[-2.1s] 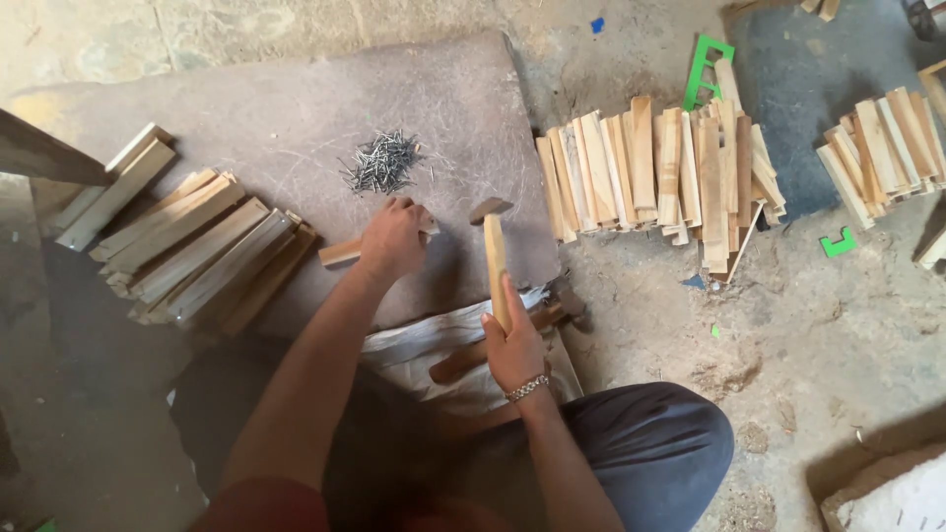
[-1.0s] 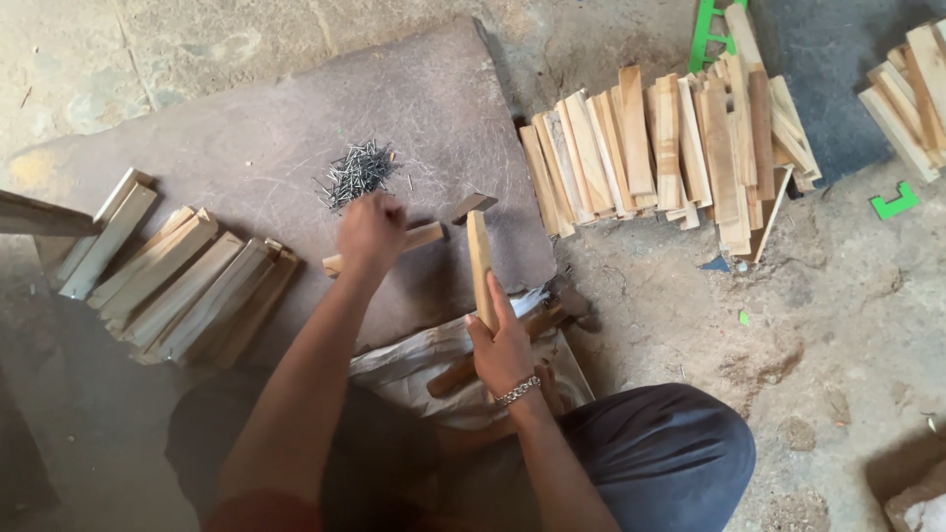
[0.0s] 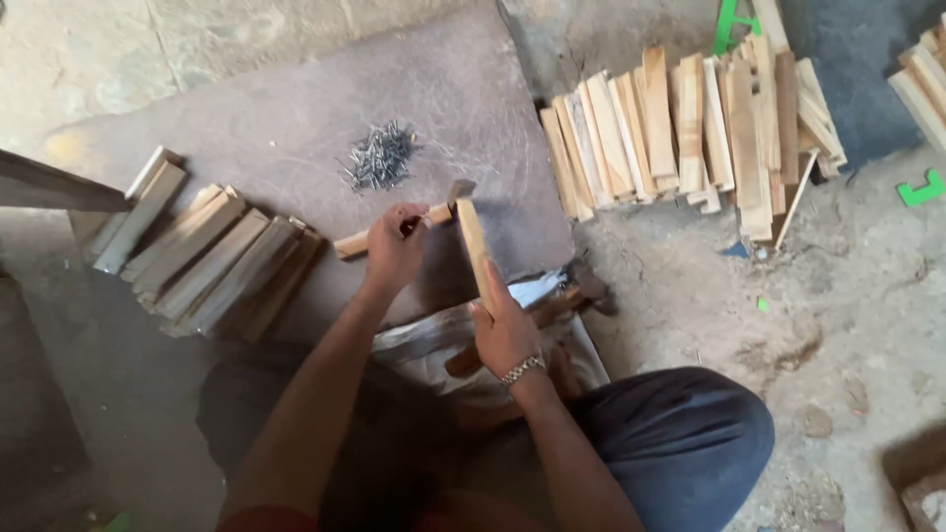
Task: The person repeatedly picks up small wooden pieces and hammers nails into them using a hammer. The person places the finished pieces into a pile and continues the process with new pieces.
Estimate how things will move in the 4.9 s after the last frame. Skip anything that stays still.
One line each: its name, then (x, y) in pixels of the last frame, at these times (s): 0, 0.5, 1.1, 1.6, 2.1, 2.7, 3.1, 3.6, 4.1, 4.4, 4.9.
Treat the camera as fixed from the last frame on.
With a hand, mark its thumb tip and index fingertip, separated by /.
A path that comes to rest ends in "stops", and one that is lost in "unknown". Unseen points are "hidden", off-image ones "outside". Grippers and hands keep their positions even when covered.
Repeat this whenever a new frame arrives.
hammer with wooden handle: (477, 259) (494, 261) (480, 252) (472, 237) (487, 249) (507, 278) (511, 270) (486, 240) (489, 281) (512, 271) (517, 267)
small wooden slat: (387, 233) (383, 237) (383, 234) (382, 234) (389, 226) (246, 221) (154, 229) stops
small wooden slat: (559, 163) (559, 163) (559, 163) (559, 163) (559, 163) (559, 163) (559, 163) (563, 143) (560, 155) (448, 203) (408, 239)
left hand: (422, 220)/(420, 213) (440, 209)/(438, 201) (441, 212)/(433, 195) (437, 216)/(402, 168) (421, 217)/(403, 177) (239, 232)/(237, 226) (351, 203)/(337, 170) (614, 165)/(591, 168) (544, 172)/(540, 180) (415, 237)/(418, 220) (369, 259)/(374, 249)
right hand: (476, 310)/(492, 262) (480, 305)/(504, 260) (475, 305)/(495, 257) (471, 307)/(488, 261) (481, 308)/(498, 262) (489, 308)/(519, 265) (493, 302)/(520, 267) (475, 309)/(495, 282) (479, 300)/(496, 273) (495, 295)/(521, 269) (500, 293)/(525, 265)

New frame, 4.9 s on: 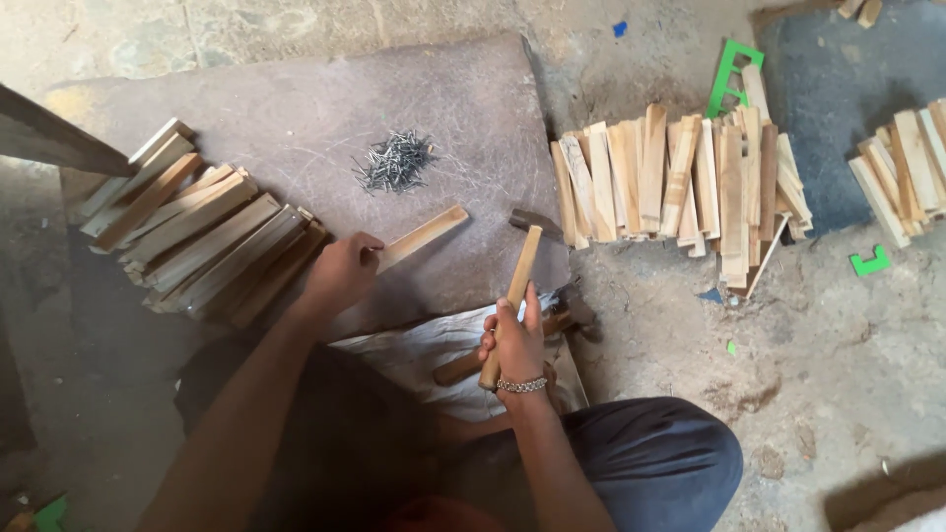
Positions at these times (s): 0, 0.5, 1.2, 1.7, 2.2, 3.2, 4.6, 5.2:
hammer with wooden handle: (519, 281) (514, 260) (496, 263) (495, 292) (499, 290) (476, 236) (509, 281) (514, 273)
small wooden slat: (415, 241) (408, 234) (408, 234) (375, 250) (376, 244) (373, 239) (430, 229) (399, 241)
left hand: (373, 256)/(378, 246) (367, 193)/(366, 183) (370, 186)/(372, 178) (426, 218)/(426, 212) (425, 218)/(430, 210) (431, 222)/(412, 180) (400, 222)/(385, 214) (363, 187)/(358, 184)
right hand: (502, 303)/(525, 280) (494, 302)/(524, 259) (481, 313)/(506, 269) (484, 318)/(499, 286) (502, 311)/(497, 291) (471, 309)/(489, 268) (497, 318)/(520, 278) (499, 327)/(522, 284)

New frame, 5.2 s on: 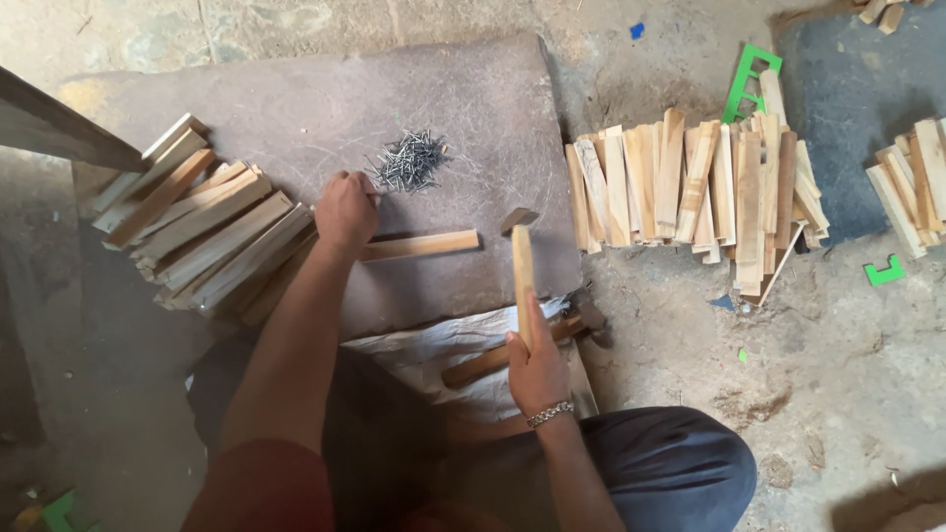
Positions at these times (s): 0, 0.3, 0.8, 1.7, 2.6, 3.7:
hammer with wooden handle: (525, 284) (491, 285) (494, 286) (503, 289) (505, 284) (487, 279)
small wooden slat: (415, 247) (415, 247) (415, 247) (387, 252) stops
left hand: (373, 195)/(368, 192) (374, 201)/(372, 190) (389, 197)/(376, 192) (438, 237)/(445, 232) (445, 234)/(449, 227) (449, 236)/(431, 199)
right hand: (510, 337)/(533, 295) (484, 333)/(506, 291) (485, 337)/(507, 294) (489, 332)/(513, 293) (491, 329)/(516, 289) (485, 335)/(497, 290)

